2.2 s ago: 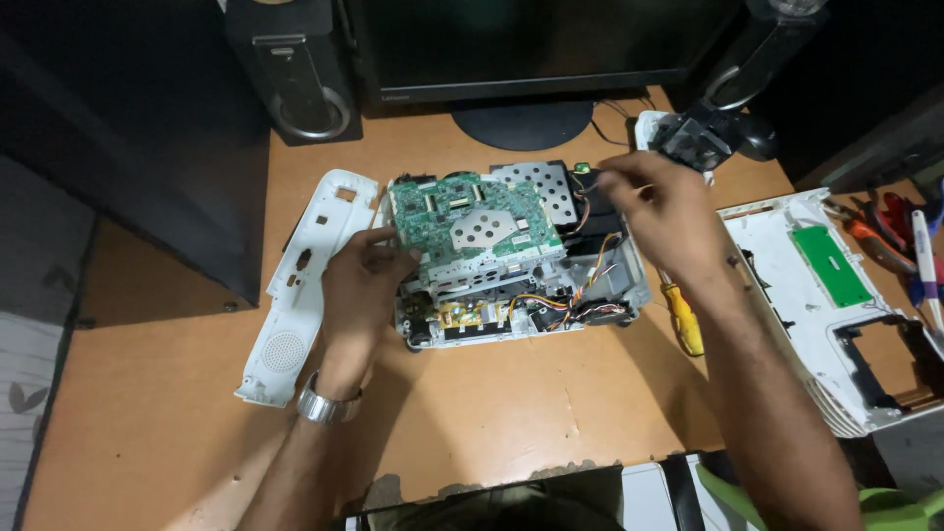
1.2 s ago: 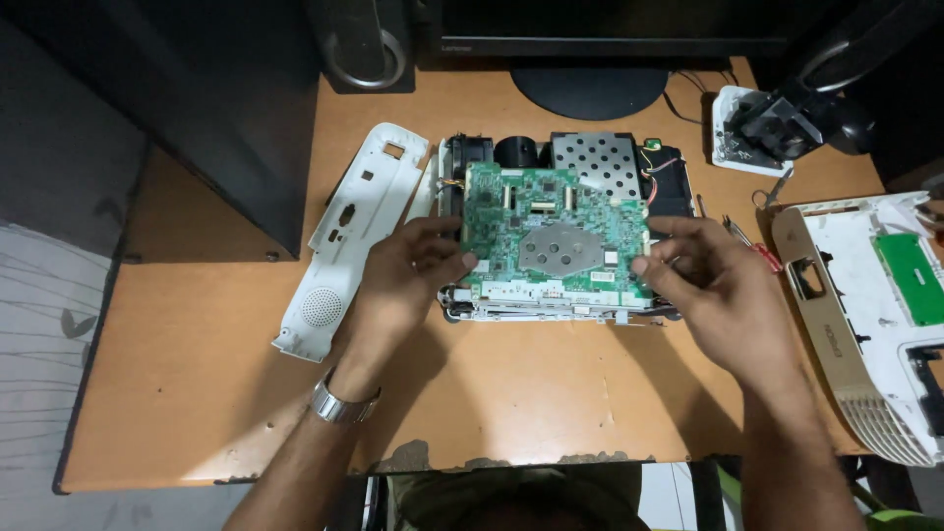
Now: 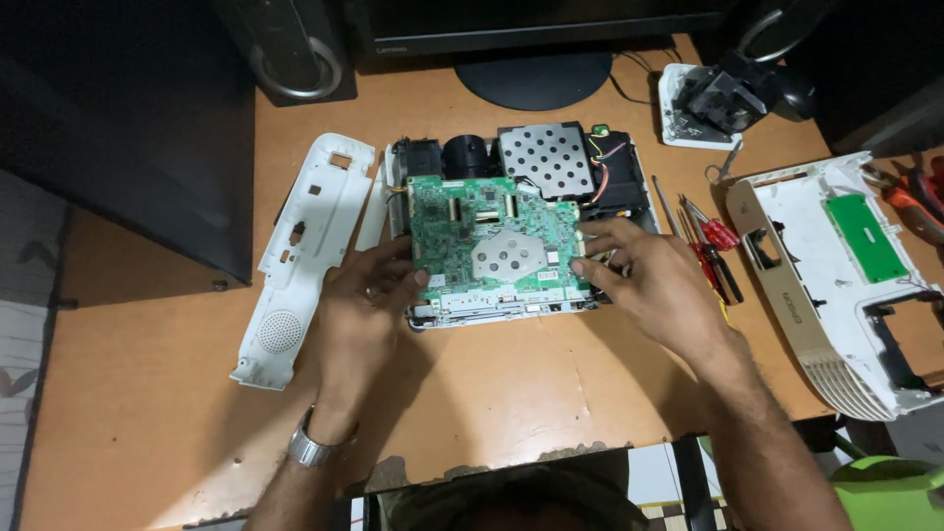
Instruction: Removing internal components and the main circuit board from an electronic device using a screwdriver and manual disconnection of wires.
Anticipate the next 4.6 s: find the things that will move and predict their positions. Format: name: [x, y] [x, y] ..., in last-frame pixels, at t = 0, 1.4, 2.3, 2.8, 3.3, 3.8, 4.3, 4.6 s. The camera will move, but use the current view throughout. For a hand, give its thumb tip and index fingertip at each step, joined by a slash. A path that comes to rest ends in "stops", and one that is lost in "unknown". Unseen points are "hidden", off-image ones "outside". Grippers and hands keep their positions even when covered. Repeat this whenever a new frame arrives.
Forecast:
right hand: [580, 270]/[577, 238] [571, 260]/[575, 223] [571, 264]/[574, 229] [570, 274]/[573, 232] [572, 288]/[574, 231] [573, 290]/[574, 242] [523, 176]/[516, 173] [437, 161]/[432, 161]

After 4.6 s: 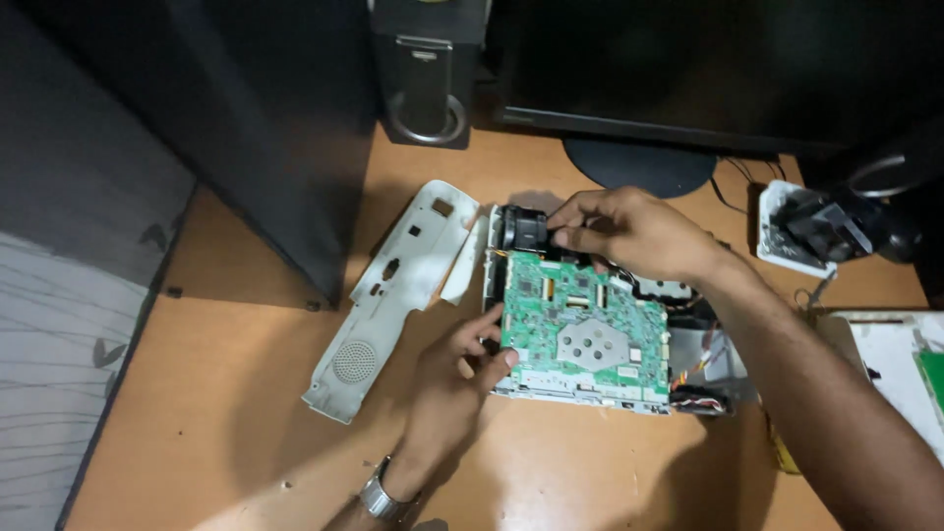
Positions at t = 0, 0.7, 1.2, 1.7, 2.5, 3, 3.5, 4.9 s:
right hand: [556, 241]/[547, 237] [486, 249]/[506, 240] [515, 245]/[515, 234] [629, 277]/[605, 263] [646, 281]/[633, 264] [684, 350]/[677, 328] [674, 346]/[674, 335] [730, 301]/[721, 286]

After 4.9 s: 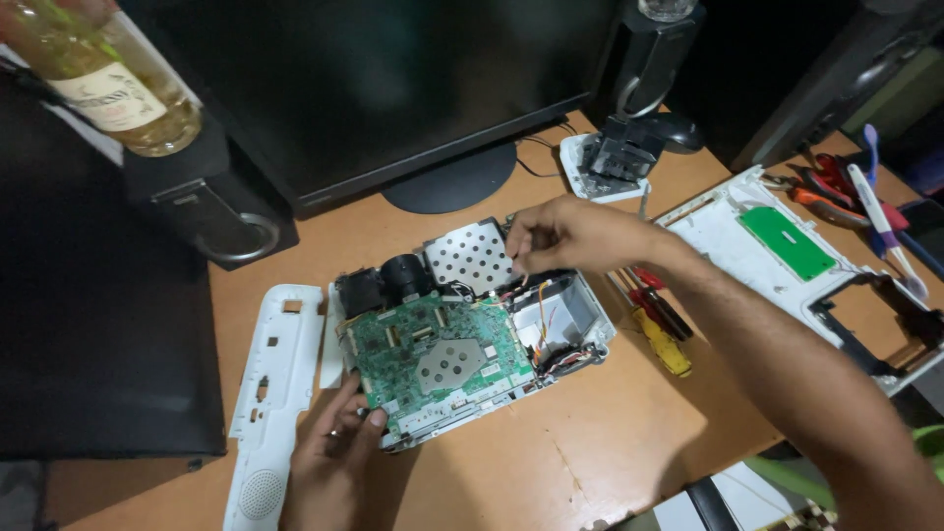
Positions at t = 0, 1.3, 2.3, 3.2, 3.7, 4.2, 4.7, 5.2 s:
right hand: [518, 274]/[509, 264] [503, 272]/[503, 277] [517, 268]/[492, 281] [507, 291]/[492, 305] [509, 276]/[482, 300] [521, 305]/[503, 287] [519, 314]/[505, 302] [522, 312]/[519, 304]

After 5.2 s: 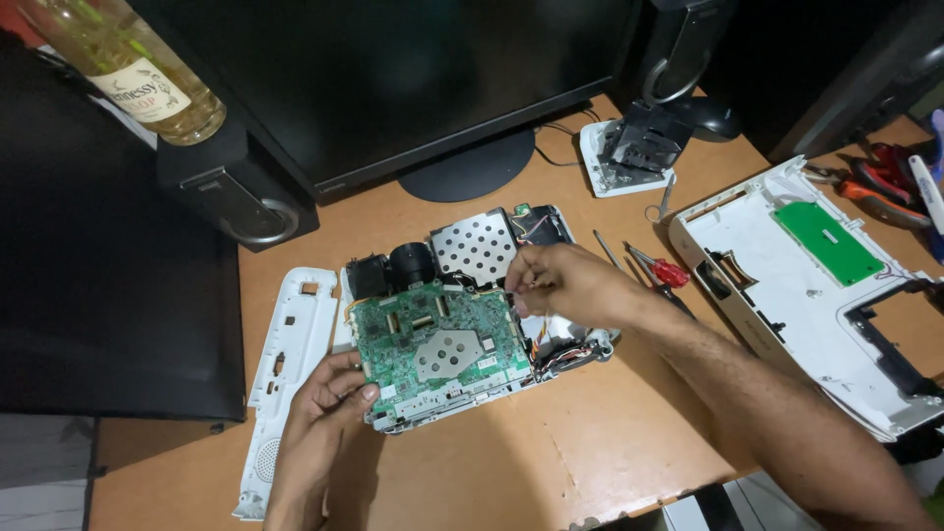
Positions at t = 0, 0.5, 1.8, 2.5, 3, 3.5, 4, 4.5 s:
left hand: [375, 387]/[366, 360] [374, 386]/[368, 361] [373, 388]/[379, 396] stops
right hand: [515, 305]/[513, 297] [491, 269]/[490, 258] [483, 286]/[484, 295] [469, 285]/[492, 283] [522, 275]/[526, 297] [501, 280]/[506, 301] [513, 264]/[513, 279] [480, 284]/[481, 298]

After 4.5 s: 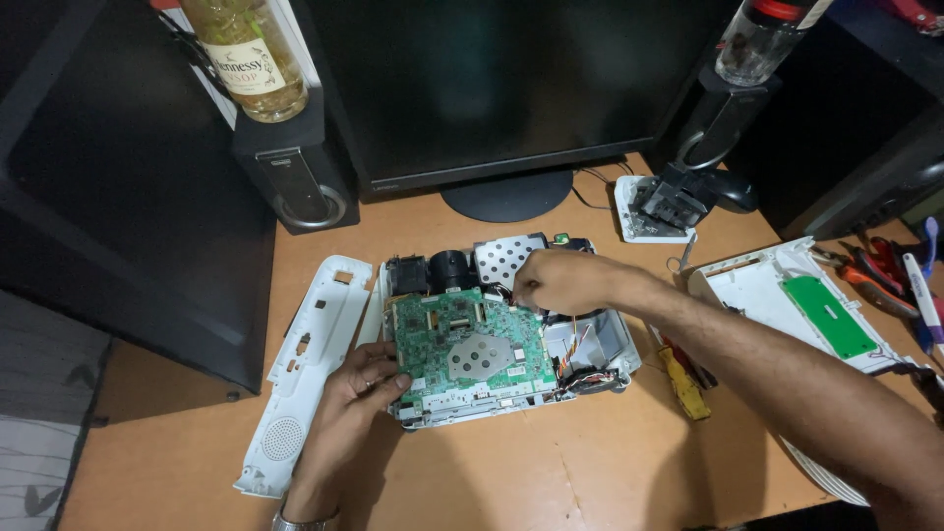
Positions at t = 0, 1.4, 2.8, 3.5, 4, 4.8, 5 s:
left hand: [405, 377]/[407, 384] [394, 364]/[399, 379] [399, 373]/[395, 355] [404, 372]/[403, 366] [403, 373]/[400, 354] [398, 366]/[399, 365] [401, 366]/[404, 369]
right hand: [526, 294]/[520, 309] [395, 278]/[407, 273] [432, 273]/[446, 276] [419, 283]/[447, 291] [418, 290]/[449, 292] [408, 288]/[430, 293] [401, 295]/[425, 296]

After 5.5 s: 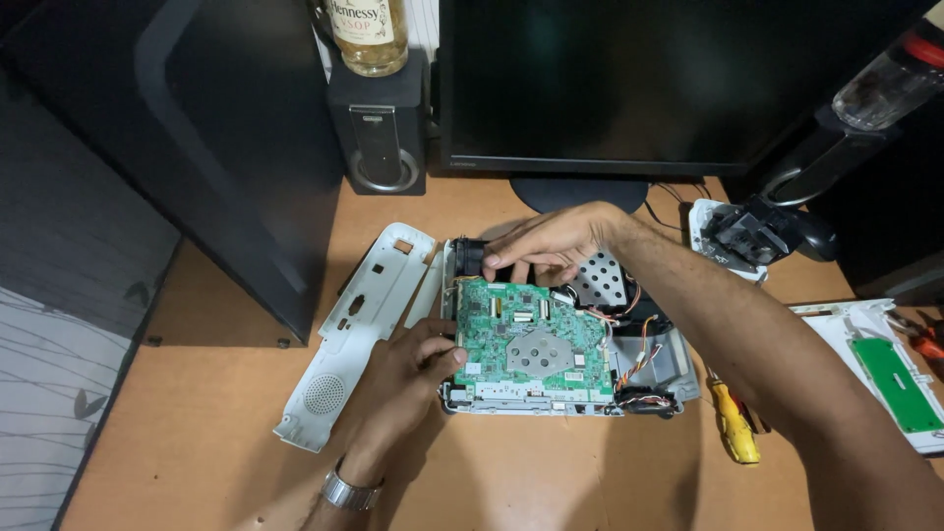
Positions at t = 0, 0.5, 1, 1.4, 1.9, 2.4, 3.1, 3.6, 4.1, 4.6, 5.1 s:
left hand: [465, 351]/[464, 363] [465, 350]/[463, 368] [465, 351]/[465, 365] [464, 352]/[465, 366] [464, 352]/[467, 362] [465, 352]/[467, 362] [468, 350]/[463, 332] stops
right hand: [494, 264]/[493, 285] [494, 265]/[490, 284] [490, 264]/[489, 283] [491, 240]/[499, 259] [469, 253]/[481, 271] [469, 245]/[467, 262] [475, 250]/[481, 271] [480, 251]/[496, 259] [501, 247]/[517, 272] [498, 255]/[513, 279] [492, 257]/[510, 281]

